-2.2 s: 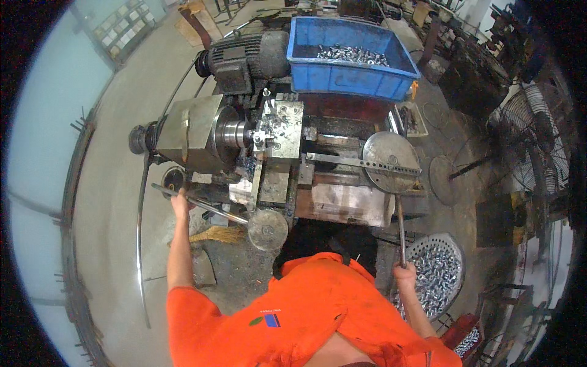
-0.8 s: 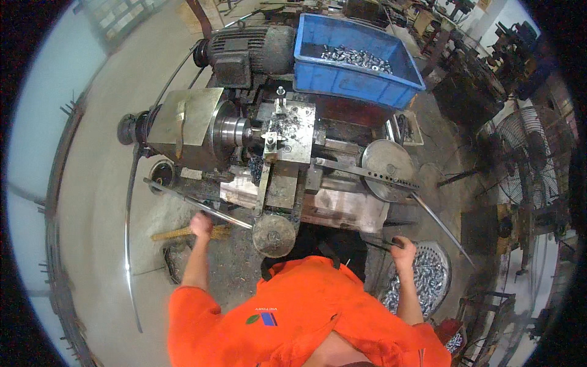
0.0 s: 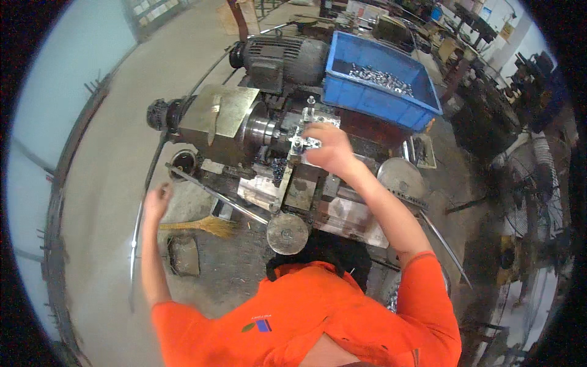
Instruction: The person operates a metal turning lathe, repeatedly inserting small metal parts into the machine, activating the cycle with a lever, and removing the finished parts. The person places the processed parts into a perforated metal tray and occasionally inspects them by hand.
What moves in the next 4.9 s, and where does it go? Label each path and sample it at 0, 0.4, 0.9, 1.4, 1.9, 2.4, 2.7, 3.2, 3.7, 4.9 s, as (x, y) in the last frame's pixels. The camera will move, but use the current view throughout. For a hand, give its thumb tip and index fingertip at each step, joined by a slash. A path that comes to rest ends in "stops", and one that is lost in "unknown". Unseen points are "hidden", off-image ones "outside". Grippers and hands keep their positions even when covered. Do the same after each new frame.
long curved steel collet lever: (147, 188) (154, 197) (162, 176) (164, 180) (164, 180) (164, 180) (164, 180) (161, 182) (160, 206) (142, 189)
small shiny metal part: (283, 137) (272, 136) hidden hidden hidden hidden hidden hidden hidden hidden
small shiny metal part: hidden hidden hidden hidden hidden hidden (411, 278) (420, 241) (285, 137) (280, 137)
left hand: (170, 192)/(166, 186) (157, 227)/(153, 237) (168, 207)/(168, 207) (158, 210)/(158, 206) (156, 204)/(154, 203) (158, 203)/(156, 201) (155, 204)/(153, 201) (161, 205)/(159, 204) (167, 239)/(159, 237) (149, 209)/(146, 205)
right hand: (311, 151)/(305, 136) (276, 148)/(278, 141) (353, 102)/(350, 85) (435, 219)/(439, 206) (406, 283)/(411, 282) (400, 284)/(407, 283) (408, 280)/(411, 277) (423, 256)/(419, 247) (296, 155)/(289, 145) (323, 174)/(324, 165)

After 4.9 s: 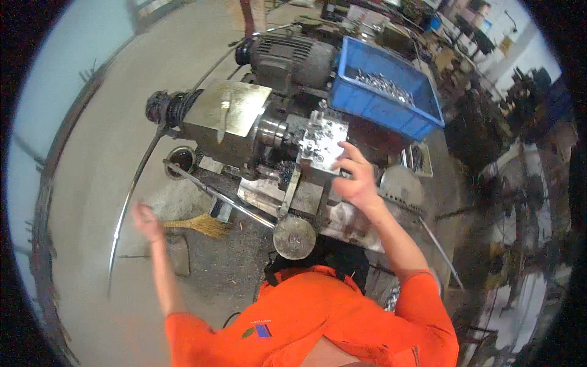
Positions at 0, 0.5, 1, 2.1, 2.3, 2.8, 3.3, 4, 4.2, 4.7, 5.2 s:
straight steel feed lever: (442, 251) (446, 252) (411, 263) (436, 249) (449, 250) stops
long curved steel collet lever: (131, 188) (131, 188) (131, 188) (131, 188) (131, 188) (131, 188) (131, 188) (160, 198) (157, 201) (166, 173) (156, 167)
left hand: (146, 205)/(143, 201) (207, 205)/(205, 199) (191, 172)/(190, 175) (203, 171)/(201, 174) (198, 177)/(198, 179) (220, 210)/(211, 212) (224, 214)/(215, 213) (163, 225)/(152, 230) (162, 232)/(152, 227) (167, 196)/(167, 195) (155, 191)/(157, 189)
right hand: (337, 179)/(338, 170) (433, 244)/(438, 235) (408, 289)/(408, 287) (441, 265)/(447, 260) (438, 248)/(450, 238) (403, 272)/(406, 264) (411, 244)/(412, 234) (288, 151)/(293, 143) (295, 145)/(300, 141) (394, 150)/(394, 124) (412, 293)/(413, 286)

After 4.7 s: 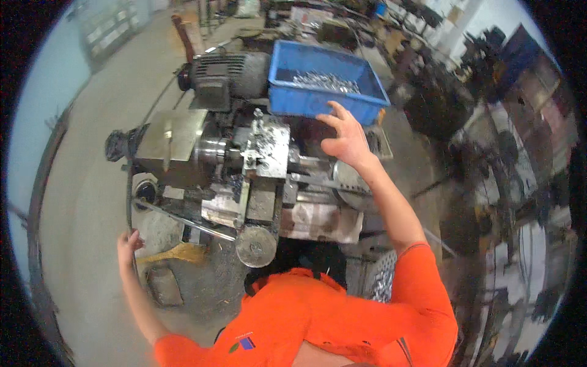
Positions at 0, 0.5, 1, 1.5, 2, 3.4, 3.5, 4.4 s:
long curved steel collet lever: (129, 211) (121, 207) (121, 207) (121, 207) (121, 207) (121, 207) (121, 207) (101, 238)
small shiny metal part: hidden hidden hidden hidden (389, 255) (268, 205) (249, 179) (244, 145)
left hand: (135, 232)/(135, 232) (125, 230)/(127, 228) (123, 230)/(127, 234) (123, 231)/(126, 229) (124, 231)/(126, 230) (259, 213)/(255, 210) (207, 205)/(203, 198) (97, 262)/(95, 262)
right hand: (329, 140)/(322, 115) (396, 274)/(396, 267) (388, 272)/(392, 271) (390, 265)/(393, 262) (386, 267)/(387, 261) (281, 228)/(272, 217) (263, 201)/(254, 191) (232, 155)/(240, 150)

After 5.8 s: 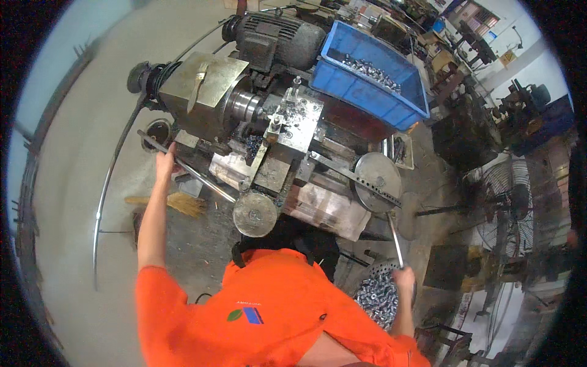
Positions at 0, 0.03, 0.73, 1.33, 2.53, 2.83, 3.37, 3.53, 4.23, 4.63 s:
straight steel feed lever: (397, 246) (394, 249) (372, 251) (422, 245) stops
long curved steel collet lever: (111, 170) (111, 170) (111, 170) (111, 170) (111, 170) (111, 170) (133, 154) (134, 155) (150, 150) (150, 150)
left hand: (171, 141)/(173, 150) (173, 141)/(175, 150) (170, 143)/(171, 148) (177, 142)/(179, 151) (174, 186)/(170, 179) (106, 154)/(103, 151) (124, 192)/(127, 207) (131, 194)/(125, 204) (226, 159)/(228, 151) (220, 158)/(225, 153)
right hand: (400, 270)/(404, 270) (393, 276)/(396, 275) (357, 283)/(358, 279) (416, 246)/(428, 240) (354, 185)/(354, 170) (272, 124)/(274, 114) (257, 127)/(261, 118) (262, 125)/(266, 119) (410, 175)/(413, 157) (385, 289)/(387, 284)

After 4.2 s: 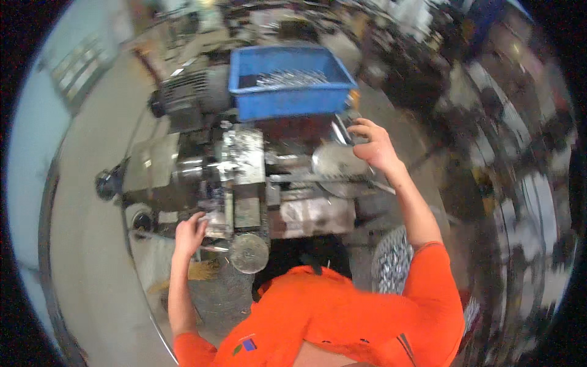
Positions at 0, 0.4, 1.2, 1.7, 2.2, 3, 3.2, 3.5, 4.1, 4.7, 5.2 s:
straight steel feed lever: (389, 190) (389, 190) (389, 190) (389, 190) (389, 190) (389, 190) (389, 190) (389, 190) (389, 190) (413, 203) (391, 215)
long curved steel collet lever: (134, 261) (134, 261) (134, 261) (134, 261) (134, 261) (133, 263) (132, 261) (134, 262) (110, 260) (117, 262) (117, 262)
small shiny metal part: hidden hidden hidden (400, 247) (386, 216) (209, 168) stops
left hand: (203, 222)/(202, 215) (200, 223)/(202, 217) (202, 223)/(198, 218) (202, 223)/(199, 220) (204, 224)/(203, 217) (153, 292)/(141, 289) (151, 291)/(142, 290) (147, 293)/(141, 293) (114, 278)/(111, 275) (179, 252)/(174, 248) (151, 232)/(155, 235)
right hand: (358, 148)/(352, 131) (406, 253)/(406, 247) (400, 256)/(400, 253) (400, 253)/(399, 249) (390, 234)/(386, 221) (223, 178)/(214, 172) (220, 179)/(212, 173) (218, 177)/(217, 172) (230, 182)/(222, 172) (392, 199)/(392, 185) (406, 236)/(409, 231)

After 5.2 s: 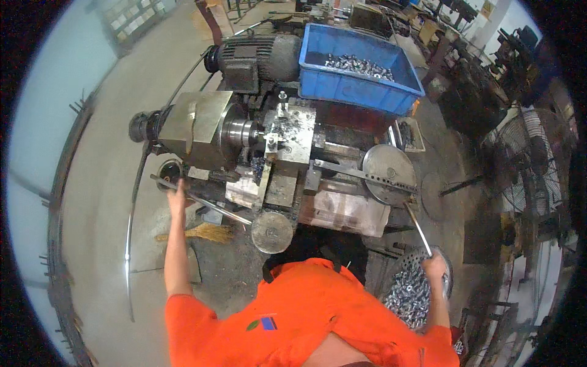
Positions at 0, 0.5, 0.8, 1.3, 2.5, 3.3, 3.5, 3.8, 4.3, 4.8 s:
straight steel feed lever: (422, 237) (397, 245) (396, 246) (446, 225) (439, 238) hidden hidden hidden (418, 212) (418, 212)
long curved steel collet lever: (132, 202) (132, 202) (132, 202) (132, 202) (132, 202) (147, 209) (156, 208) (155, 195) (154, 190) (145, 189)
small shiny metal part: (260, 134) (260, 134) (260, 134) (260, 134) (260, 134) (262, 130) (261, 130) (288, 106) hidden hidden
left hand: (182, 179)/(184, 183) (187, 179)/(186, 183) (187, 180)/(189, 186) (192, 179)/(194, 182) (217, 212)/(211, 212) (151, 222)/(147, 232) (163, 227)/(156, 233) (162, 219)/(160, 219) (159, 215)/(158, 214) (152, 210)/(151, 208)
right hand: (426, 262)/(431, 258) (390, 280)/(391, 275) (390, 280)/(393, 277) (447, 234)/(454, 225) (428, 240)/(442, 230) (262, 146)/(265, 139) (264, 146)/(267, 138) (294, 122)/(293, 113) (392, 133)/(391, 114) (448, 255)/(449, 248)

